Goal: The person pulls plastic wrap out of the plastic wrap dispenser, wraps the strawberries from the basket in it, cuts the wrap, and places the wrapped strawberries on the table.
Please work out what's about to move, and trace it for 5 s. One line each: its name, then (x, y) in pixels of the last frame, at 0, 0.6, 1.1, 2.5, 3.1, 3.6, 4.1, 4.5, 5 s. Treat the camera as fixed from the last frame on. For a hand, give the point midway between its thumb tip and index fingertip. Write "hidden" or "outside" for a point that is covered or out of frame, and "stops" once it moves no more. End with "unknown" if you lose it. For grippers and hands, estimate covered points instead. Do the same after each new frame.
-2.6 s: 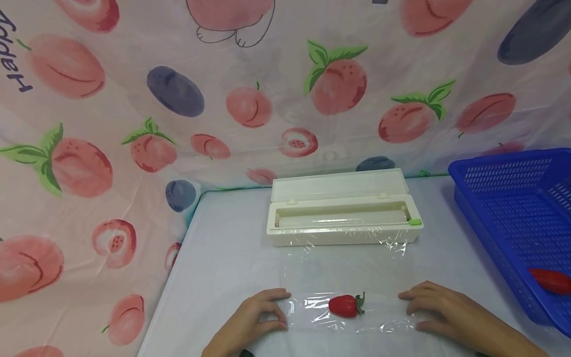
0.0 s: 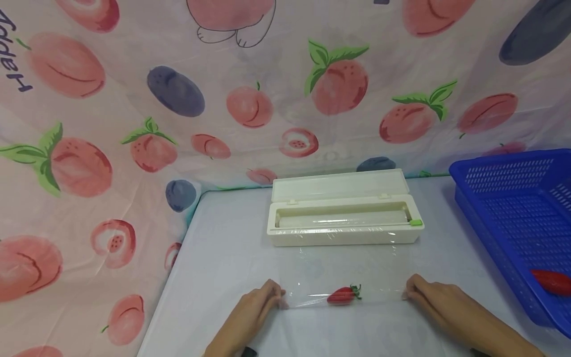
red strawberry with green stem: (343, 296) (339, 289) (338, 281) (336, 274) stops
sheet of clear plastic wrap: (345, 283) (345, 279) (343, 275) (341, 270) stops
left hand: (283, 298) (282, 285) (282, 273) (284, 266) (284, 264) (283, 263) (284, 261) (283, 263) (278, 266)
right hand: (407, 295) (406, 284) (403, 274) (399, 269) (399, 269) (395, 268) stops

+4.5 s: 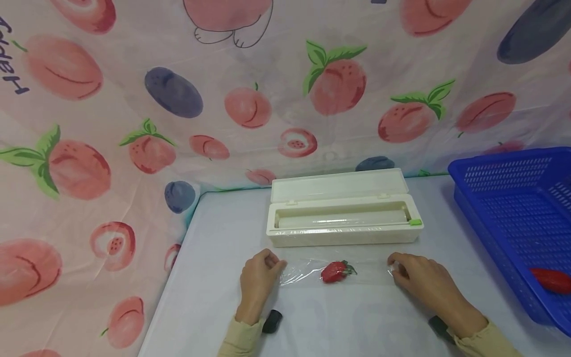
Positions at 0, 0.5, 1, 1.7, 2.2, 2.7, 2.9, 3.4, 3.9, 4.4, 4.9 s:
left hand: (283, 264) (278, 266) (298, 272) (304, 277) (307, 276) (304, 275) (302, 273) (298, 271) (299, 278) (297, 273) (295, 265)
right hand: (393, 270) (393, 271) (393, 271) (394, 272) (391, 272) (387, 275) (386, 274) (388, 273) (389, 270) (394, 266) (393, 258)

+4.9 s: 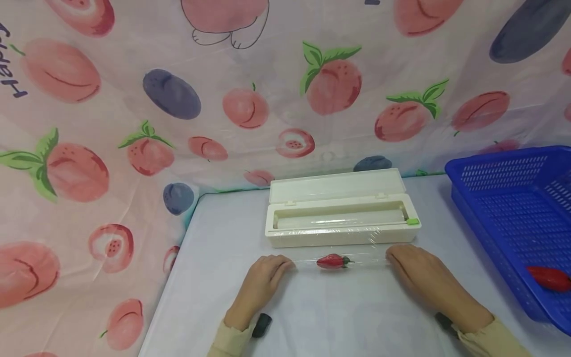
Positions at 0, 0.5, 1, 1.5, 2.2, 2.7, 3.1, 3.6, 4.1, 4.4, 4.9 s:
red strawberry with green stem: (331, 262) (330, 255) (330, 253) (330, 252) (330, 253) (330, 253) stops
sheet of clear plastic wrap: (340, 259) (340, 254) (342, 250) (342, 248) (342, 252) (342, 252) (343, 252) stops
left hand: (294, 265) (293, 256) (291, 251) (290, 250) stops
right hand: (391, 257) (389, 250) (392, 248) (393, 248) (397, 245) (397, 244) (399, 243) (399, 241) stops

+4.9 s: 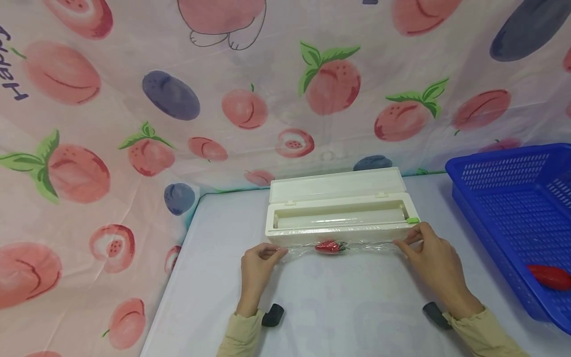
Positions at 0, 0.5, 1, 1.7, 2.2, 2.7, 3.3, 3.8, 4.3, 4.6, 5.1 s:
green sliding cutter tab: (412, 220) (412, 220) (412, 220) (412, 220) (412, 220) (412, 220) (413, 220) (412, 220) (407, 220) (402, 220) (372, 222)
left hand: (285, 249) (280, 241) (304, 236) (342, 234) (377, 228) (402, 223) (415, 218) (418, 220) (412, 219) (407, 219) (378, 223)
right hand: (403, 240) (412, 230) (408, 219) stops

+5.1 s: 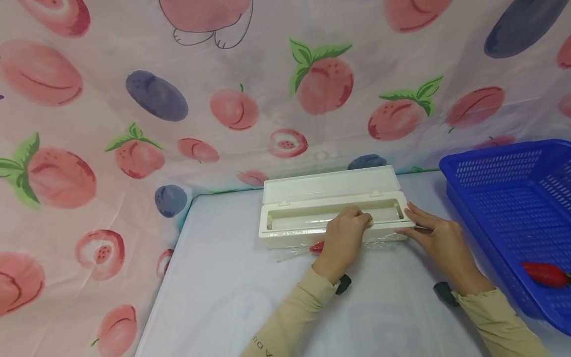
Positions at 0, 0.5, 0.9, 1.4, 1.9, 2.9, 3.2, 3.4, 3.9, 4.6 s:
sheet of clear plastic wrap: (366, 245) (366, 245) (366, 245) (366, 245) (366, 245) (366, 245) (366, 245) (366, 245) (366, 245) (331, 253)
green sliding cutter tab: (367, 222) (334, 225) (309, 227) (286, 229) (271, 230) (266, 230) stops
left hand: (372, 223) (339, 225) (314, 227) (290, 229) (276, 229) (268, 230) (273, 230) (286, 233) (321, 246) (330, 249)

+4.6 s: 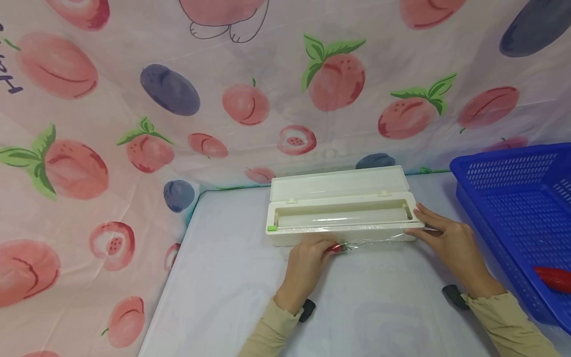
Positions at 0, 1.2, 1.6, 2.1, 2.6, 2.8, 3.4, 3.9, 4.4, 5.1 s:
red strawberry with green stem: (335, 248) (333, 257) (335, 268) (337, 277) (339, 279) (339, 279) (340, 278) stops
sheet of clear plastic wrap: (345, 246) (345, 254) (347, 261) (348, 267) (346, 270) stops
left hand: (337, 248) (335, 257) (336, 264) (337, 270) (340, 272) (339, 271) (339, 268) (341, 277) (340, 276) (338, 272)
right hand: (411, 222) (411, 221) (410, 221) (413, 219) (356, 272) (349, 284) (344, 279) (344, 277) (346, 276) (350, 272)

